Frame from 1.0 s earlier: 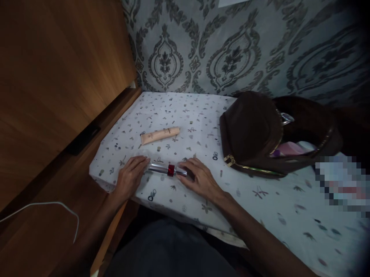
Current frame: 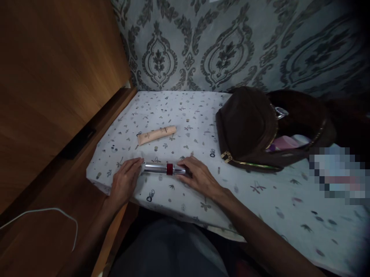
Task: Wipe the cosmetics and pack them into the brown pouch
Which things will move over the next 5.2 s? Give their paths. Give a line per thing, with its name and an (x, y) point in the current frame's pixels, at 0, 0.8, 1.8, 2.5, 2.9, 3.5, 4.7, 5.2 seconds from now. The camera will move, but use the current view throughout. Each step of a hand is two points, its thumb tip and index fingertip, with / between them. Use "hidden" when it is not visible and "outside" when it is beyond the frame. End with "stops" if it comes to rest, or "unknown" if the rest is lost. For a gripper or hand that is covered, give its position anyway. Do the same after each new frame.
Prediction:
silver cosmetic bottle with red band: (165, 168) (164, 170) (166, 172) (168, 176) (167, 171) (185, 148) (205, 174) (210, 180)
white wipe: (142, 169) (172, 168) (162, 170) (167, 174) (159, 173) (178, 185) stops
left hand: (139, 168)/(146, 160) (164, 171)/(170, 162) (158, 173)/(163, 165) (166, 173)/(167, 168) (160, 179)/(162, 166) (175, 156)/(181, 165) (190, 150)/(175, 163) (197, 167)/(199, 156)
right hand: (176, 174)/(176, 167) (177, 173)/(179, 168) (175, 177)/(178, 171) (175, 178)/(176, 172) (181, 172)/(179, 166) (181, 157)/(173, 157) (204, 186)/(209, 182) (208, 194)/(217, 195)

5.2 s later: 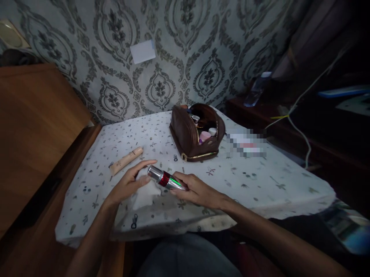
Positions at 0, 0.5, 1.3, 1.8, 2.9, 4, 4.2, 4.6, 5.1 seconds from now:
silver cosmetic bottle with red band: (169, 180) (182, 188) (222, 109) (205, 110) (200, 113) (202, 102) (206, 100) (199, 110) (200, 110)
white wipe: (145, 195) (157, 193) (161, 177) (162, 177) stops
left hand: (153, 174)/(157, 165) (159, 165)/(160, 165) (164, 157)/(163, 160) (166, 160)/(166, 167) (169, 164)/(169, 169) stops
right hand: (170, 191)/(177, 189) (186, 187)/(176, 190) (227, 117)/(229, 123) (208, 118)/(211, 113) (204, 106)/(205, 110) (200, 92)/(202, 81) (207, 96)/(210, 83) (208, 120)/(204, 114) (202, 123)/(202, 116)

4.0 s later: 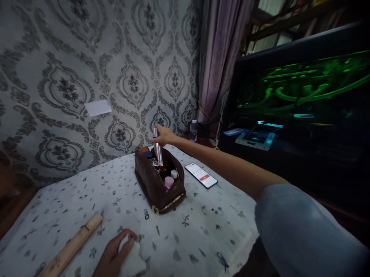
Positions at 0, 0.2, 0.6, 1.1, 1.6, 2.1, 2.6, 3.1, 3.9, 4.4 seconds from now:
silver cosmetic bottle with red band: (158, 148) (160, 148) (157, 157) (157, 157) (160, 156) (169, 164) (167, 162) (167, 158) (158, 153) (154, 153)
white wipe: (132, 257) (130, 255) (132, 256) (132, 256) (134, 257) (150, 169) (146, 164) (147, 163) (137, 152) (137, 156)
left hand: (134, 236)/(137, 241) (134, 235)/(137, 242) (134, 237)/(137, 241) (135, 235)/(137, 240) (136, 229)/(137, 237) (161, 158)/(167, 157) (159, 162)/(165, 159) (158, 159)/(160, 156) (144, 142)/(147, 143) (143, 149)/(147, 151)
right hand: (154, 141)/(154, 132) (160, 145)/(159, 135) (166, 166)/(162, 160) (162, 170)/(161, 162) (166, 167)/(163, 160) (166, 172)/(169, 160) (170, 171)/(172, 163) (172, 165)/(170, 159) (172, 163)/(167, 157) (158, 156)/(155, 154)

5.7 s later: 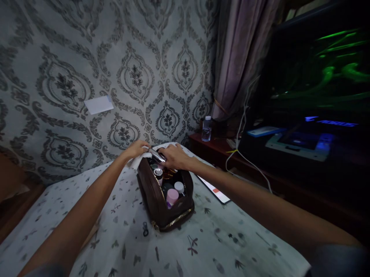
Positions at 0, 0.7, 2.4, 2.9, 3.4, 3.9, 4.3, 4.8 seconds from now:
silver cosmetic bottle with red band: (158, 156) (158, 158) (161, 155) (161, 155) (165, 161) stops
peach cosmetic tube: (91, 233) (91, 233) (91, 233) (91, 233) (91, 233) (91, 233) outside outside
white wipe: (138, 159) (138, 161) hidden (139, 165) (98, 223) outside (65, 269) outside
right hand: (161, 162)/(160, 156) (159, 166)/(161, 160) (166, 172)/(160, 165) (163, 172)/(161, 166) (160, 170)/(161, 165) outside outside/(94, 275) outside/(102, 259)

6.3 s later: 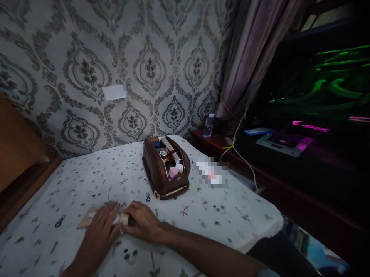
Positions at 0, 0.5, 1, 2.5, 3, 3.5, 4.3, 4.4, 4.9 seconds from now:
white wipe: (117, 219) (98, 221) (121, 223) (107, 209) (123, 220) (101, 207) (110, 211) (125, 210) (96, 206)
left hand: (118, 223)/(120, 205) (105, 227)/(104, 206) (115, 224)/(126, 206) (111, 219)/(107, 197) (117, 214)/(127, 205) (94, 209)/(105, 200) (107, 217)/(114, 202) (117, 221)/(126, 204) (92, 209)/(98, 197)
right hand: (122, 231)/(121, 217) (122, 229)/(120, 210) (124, 224)/(125, 217) (127, 210)/(128, 202) (127, 213)/(127, 207) (126, 217)/(128, 210) (128, 214)/(124, 203) (127, 214)/(124, 204) (127, 213)/(127, 204)

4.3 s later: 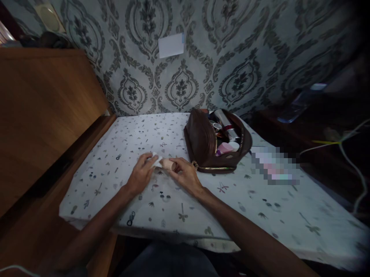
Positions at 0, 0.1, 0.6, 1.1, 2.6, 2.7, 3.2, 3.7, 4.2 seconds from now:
peach cosmetic tube: (162, 162) (157, 160) (160, 161) (155, 160) (157, 162) (156, 161) (163, 162) (163, 161) (163, 154)
white wipe: (156, 162) (169, 165) (144, 156) (169, 162) (174, 165) (171, 163) (154, 157) (148, 153) (162, 156)
left hand: (153, 166)/(160, 156) (162, 171)/(171, 161) (141, 156)/(146, 150) (162, 169)/(172, 157) (164, 171)/(175, 159) (162, 169)/(172, 157) (149, 162)/(156, 151) (143, 157)/(151, 145) (154, 159)/(163, 148)
right hand: (169, 170)/(167, 161) (169, 170)/(167, 161) (169, 169)/(170, 162) (170, 164)/(176, 168) (169, 170)/(168, 163) (170, 168)/(170, 163) (172, 161)/(176, 166) (174, 160)/(176, 165) (176, 157)/(175, 163)

